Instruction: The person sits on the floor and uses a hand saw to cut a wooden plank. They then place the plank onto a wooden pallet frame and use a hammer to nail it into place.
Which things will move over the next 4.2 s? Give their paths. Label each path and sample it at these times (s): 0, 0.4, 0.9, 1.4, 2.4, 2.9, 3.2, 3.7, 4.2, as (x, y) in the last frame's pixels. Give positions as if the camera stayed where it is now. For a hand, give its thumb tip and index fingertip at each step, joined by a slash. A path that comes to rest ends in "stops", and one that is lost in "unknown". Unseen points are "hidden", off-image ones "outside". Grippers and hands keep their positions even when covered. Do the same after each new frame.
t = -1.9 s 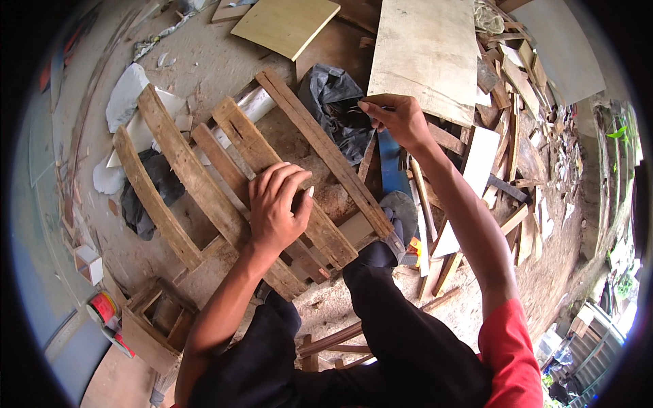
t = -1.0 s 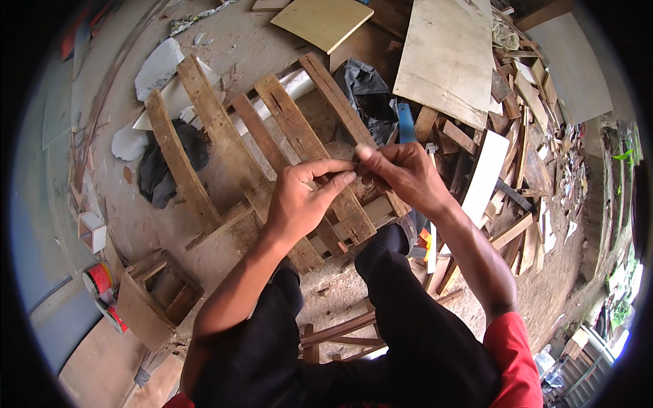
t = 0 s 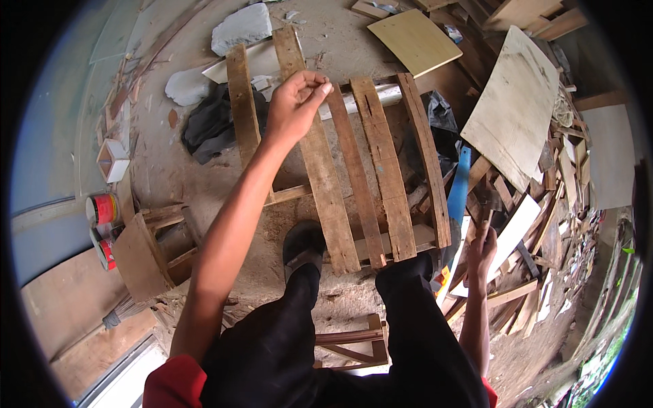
claw hammer with wooden handle: (487, 217) (461, 173) (424, 169) (378, 79) (352, 77) (350, 90) (350, 91) (363, 73) (351, 79)
right hand: (486, 222)/(478, 231) (462, 189)/(441, 196) (423, 188)/(413, 202) (396, 107)/(396, 117) (371, 117)/(376, 91) (372, 125)/(374, 102) (372, 124)/(376, 100) (379, 122)/(385, 98) (374, 121)/(380, 94)

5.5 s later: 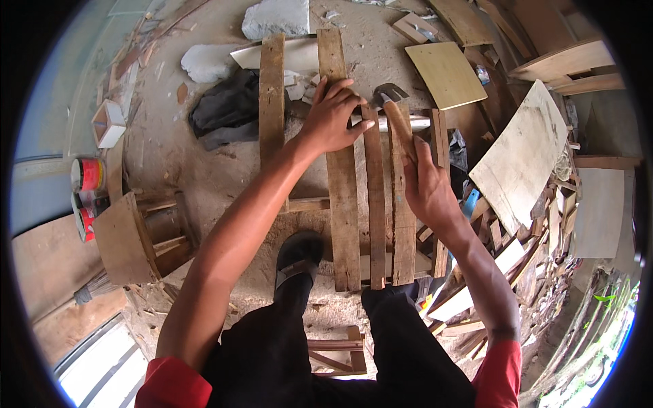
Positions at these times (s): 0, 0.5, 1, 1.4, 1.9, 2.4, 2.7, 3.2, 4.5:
claw hammer with wooden handle: (398, 120) (393, 104) (404, 98) (409, 113) (398, 102) (405, 94) (398, 114) (397, 110) (389, 115)
right hand: (408, 161)/(415, 134) (405, 158)/(416, 129) (410, 158)/(419, 146) (414, 166)/(420, 158) (407, 161)/(416, 140) (412, 150)/(420, 154) (407, 162)/(416, 165) (405, 162)/(415, 162) (404, 159)/(416, 157)

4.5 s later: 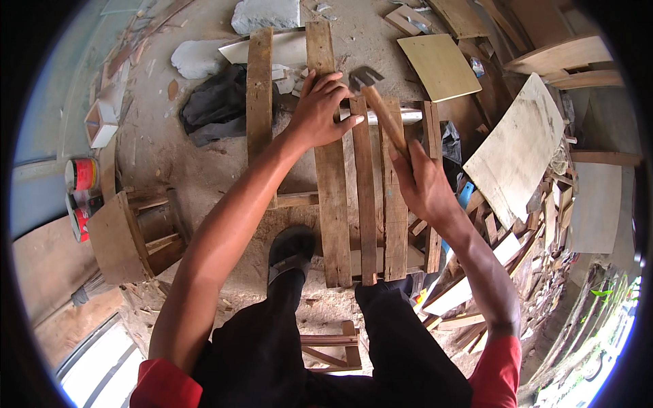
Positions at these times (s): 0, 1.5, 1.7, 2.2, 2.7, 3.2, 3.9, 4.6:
claw hammer with wooden handle: (381, 110) (390, 107) (384, 123) (399, 116) (391, 110) (393, 108) (385, 112) (372, 115)
left hand: (359, 118)/(348, 95) (359, 119)/(349, 97) (360, 120)/(350, 97) (363, 126)/(348, 97) (362, 124)/(348, 97) (363, 126)/(349, 96) (365, 148)/(338, 67) (364, 148)/(327, 70)

